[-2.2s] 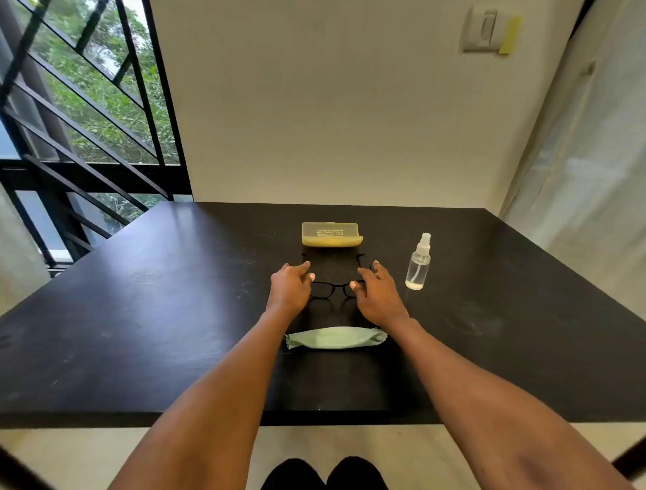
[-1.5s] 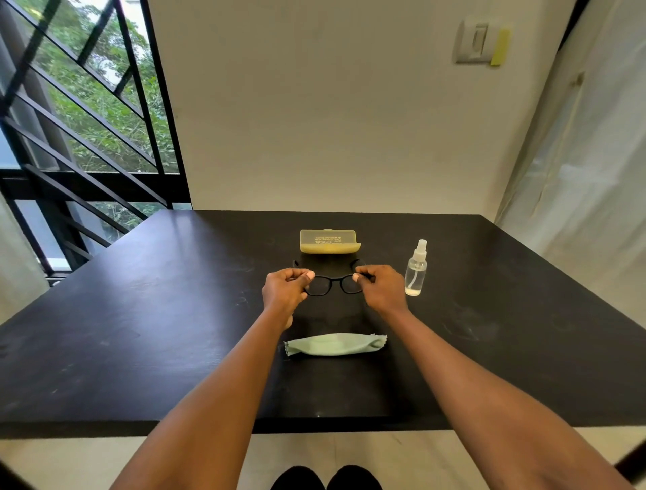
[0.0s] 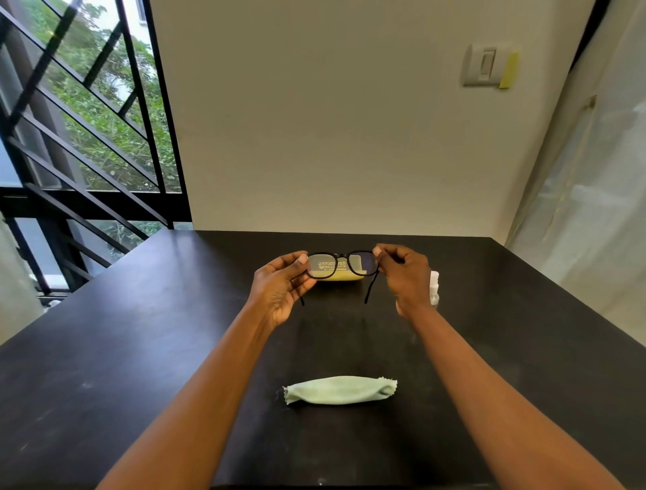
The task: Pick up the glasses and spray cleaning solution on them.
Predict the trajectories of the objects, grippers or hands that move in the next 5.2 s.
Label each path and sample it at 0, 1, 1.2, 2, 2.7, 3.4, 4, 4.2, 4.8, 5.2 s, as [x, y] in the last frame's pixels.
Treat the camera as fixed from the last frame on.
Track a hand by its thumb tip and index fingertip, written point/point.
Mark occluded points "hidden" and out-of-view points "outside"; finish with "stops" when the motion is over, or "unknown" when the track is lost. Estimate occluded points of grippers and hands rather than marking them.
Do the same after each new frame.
black-framed glasses: [342, 260] [346, 272] [347, 273] [347, 265] [353, 265] [351, 261] [351, 261] [350, 261] [346, 261] [342, 262]
small clear spray bottle: [433, 293] [424, 301] [424, 301] [347, 298] [343, 298] [372, 299] [379, 296] [380, 295] [400, 293] [430, 298]
left hand: [304, 259]/[308, 255] [310, 270]/[313, 265] [310, 270]/[313, 265] [310, 266]/[314, 259] [317, 266]/[319, 261] [315, 263]/[317, 258] [313, 263]/[315, 257] [312, 263]/[315, 258] [307, 262]/[310, 257] [304, 265]/[307, 259]
right hand: [375, 249]/[374, 245] [413, 304]/[430, 268] [413, 304]/[438, 269] [336, 297]/[349, 263] [336, 296]/[342, 263] [358, 292]/[368, 257] [367, 286]/[379, 256] [368, 286]/[379, 256] [389, 288]/[410, 254] [419, 298]/[441, 270]

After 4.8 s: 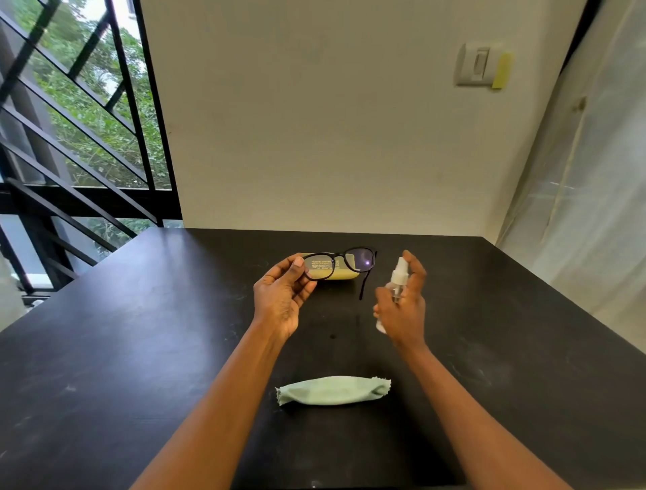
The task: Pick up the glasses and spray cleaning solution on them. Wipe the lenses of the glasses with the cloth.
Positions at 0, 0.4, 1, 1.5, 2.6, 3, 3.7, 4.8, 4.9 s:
small clear spray bottle: [394, 292] [423, 298] stops
light green cleaning cloth: [333, 390] [333, 390] [333, 390] [333, 390] [335, 294] [332, 290] [331, 282] [335, 286] [339, 288]
left hand: [300, 261]/[303, 256] [297, 264]/[299, 257] [296, 265]/[300, 260] [296, 265]/[299, 260] [303, 267]/[307, 264] [303, 268]/[309, 264] stops
right hand: [382, 287]/[403, 254] [411, 297]/[434, 269] [406, 295]/[435, 260] [331, 355]/[328, 351] [345, 256]/[345, 263] [324, 289]/[335, 274] [327, 300]/[320, 274] [341, 302]/[327, 278] [348, 305]/[334, 279]

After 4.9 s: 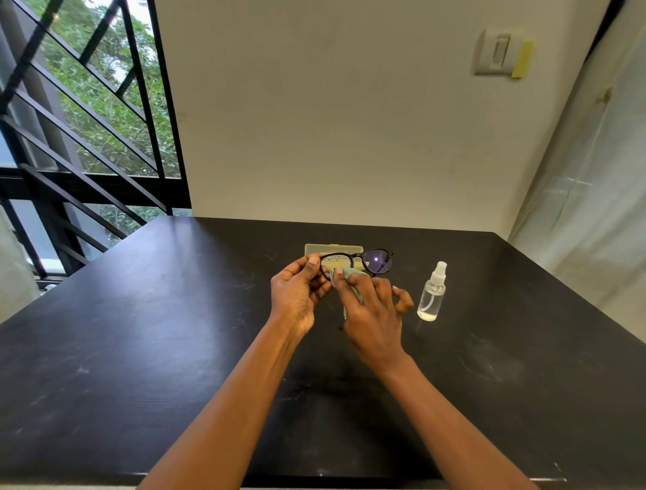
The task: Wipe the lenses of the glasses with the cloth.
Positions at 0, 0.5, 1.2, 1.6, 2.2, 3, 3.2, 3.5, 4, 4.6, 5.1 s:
left hand: [316, 259]/[324, 256] [313, 260]/[321, 256] [313, 256]/[320, 252] [316, 263]/[319, 258] [321, 269]/[324, 261] [318, 271]/[323, 262] [315, 271]/[321, 263] [319, 276]/[324, 267] [312, 269]/[317, 262] stops
right hand: [358, 297]/[344, 270] [340, 291]/[339, 256] [338, 291]/[344, 254] [335, 293]/[341, 258] [341, 294]/[352, 257] [334, 289]/[336, 263] [342, 296]/[338, 272] [343, 290]/[347, 264] [348, 291]/[340, 270] [338, 291]/[330, 268] [354, 286]/[352, 262]

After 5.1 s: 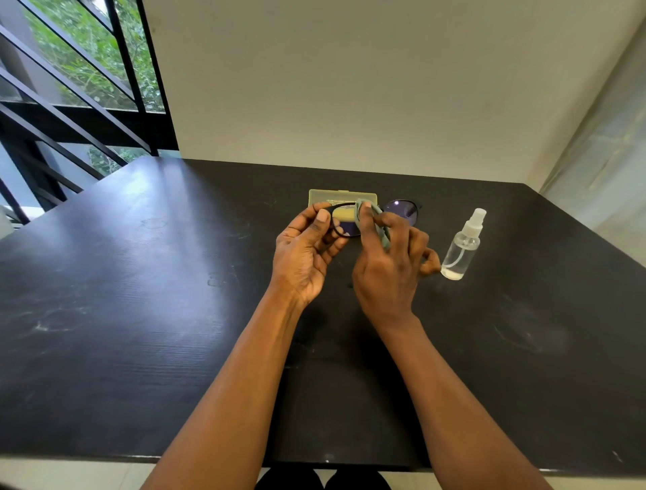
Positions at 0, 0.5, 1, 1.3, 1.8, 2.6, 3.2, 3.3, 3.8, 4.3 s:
black-framed glasses: [376, 213] [375, 212] [379, 214] [375, 211] [368, 208] [372, 211] [366, 212] [366, 212] [359, 209] [365, 214]
light green cleaning cloth: [376, 224] [358, 231] [374, 225] [360, 227] [385, 232] [394, 221] [398, 214] [396, 212] [388, 223] [390, 225]
left hand: [325, 214]/[331, 206] [323, 214]/[330, 205] [328, 215]/[334, 206] [322, 212]/[330, 205] [319, 210]/[325, 201] [324, 214]/[326, 205] [318, 214]/[321, 204] [317, 213]/[321, 205] [309, 210]/[314, 201] [316, 213]/[320, 204]
right hand: [371, 236]/[370, 205] [366, 247]/[346, 214] [374, 248]/[367, 201] [370, 245]/[344, 212] [399, 223]/[398, 198] [383, 225]/[402, 196] [398, 229]/[405, 198] [393, 227]/[400, 195] [392, 230]/[396, 209] [389, 219]/[388, 203]

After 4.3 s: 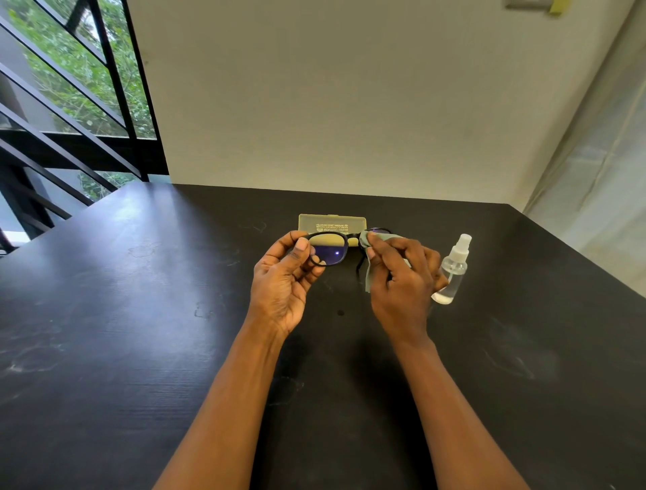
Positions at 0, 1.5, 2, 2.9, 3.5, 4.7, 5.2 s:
black-framed glasses: [352, 242] [344, 235] [348, 240] [346, 241] [343, 236] [331, 232] [330, 279]
light green cleaning cloth: [378, 253] [373, 251] [378, 243] [373, 241] [375, 247] [352, 335] [352, 335]
left hand: [304, 242]/[308, 233] [296, 239]/[299, 230] [299, 241]/[303, 232] [300, 241]/[304, 231] [293, 239]/[297, 230] [283, 236]/[284, 225] [285, 248]/[292, 238]
right hand: [376, 247]/[375, 231] [352, 260]/[369, 233] [354, 266]/[367, 221] [355, 257]/[366, 222] [363, 256]/[386, 221] [339, 277]/[345, 296] [388, 262]/[384, 264]

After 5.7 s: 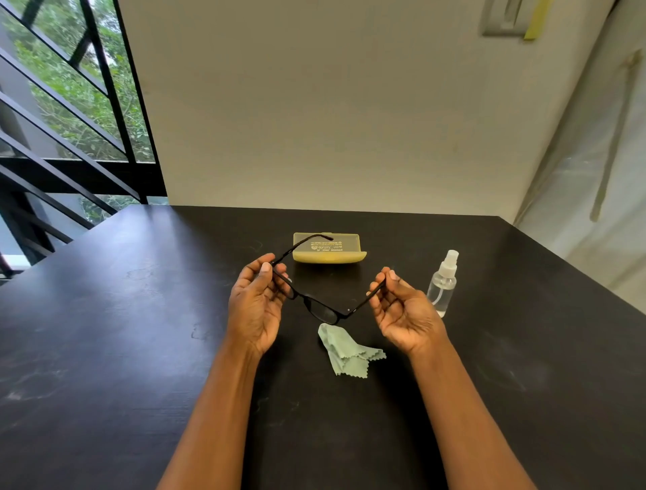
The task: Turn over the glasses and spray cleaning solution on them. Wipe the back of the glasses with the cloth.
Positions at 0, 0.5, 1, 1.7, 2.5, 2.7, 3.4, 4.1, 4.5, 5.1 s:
black-framed glasses: [308, 300] [324, 292] [335, 283] [332, 268] [330, 268] [337, 268] [338, 268] [340, 270] [337, 274] [333, 271]
small clear spray bottle: [442, 286] [442, 286] [442, 286] [442, 286] [357, 306] [345, 308] [370, 293] [426, 273] [428, 279] [428, 285]
left hand: [268, 266]/[274, 254] [320, 283]/[325, 263] [328, 291]/[329, 267] [299, 271]/[294, 259] [293, 272]/[288, 255] [299, 274]/[293, 253] [300, 274]/[295, 254] [299, 276]/[293, 255] [297, 276]/[292, 256] [294, 274]/[289, 255]
right hand: [381, 272]/[380, 269] [371, 247]/[366, 249] [343, 246]/[337, 252] [423, 274]/[458, 243] [343, 310]/[342, 266] [334, 310]/[333, 269] [357, 293]/[365, 256] [413, 266]/[436, 233] [411, 275]/[436, 246] [331, 342]/[348, 351]

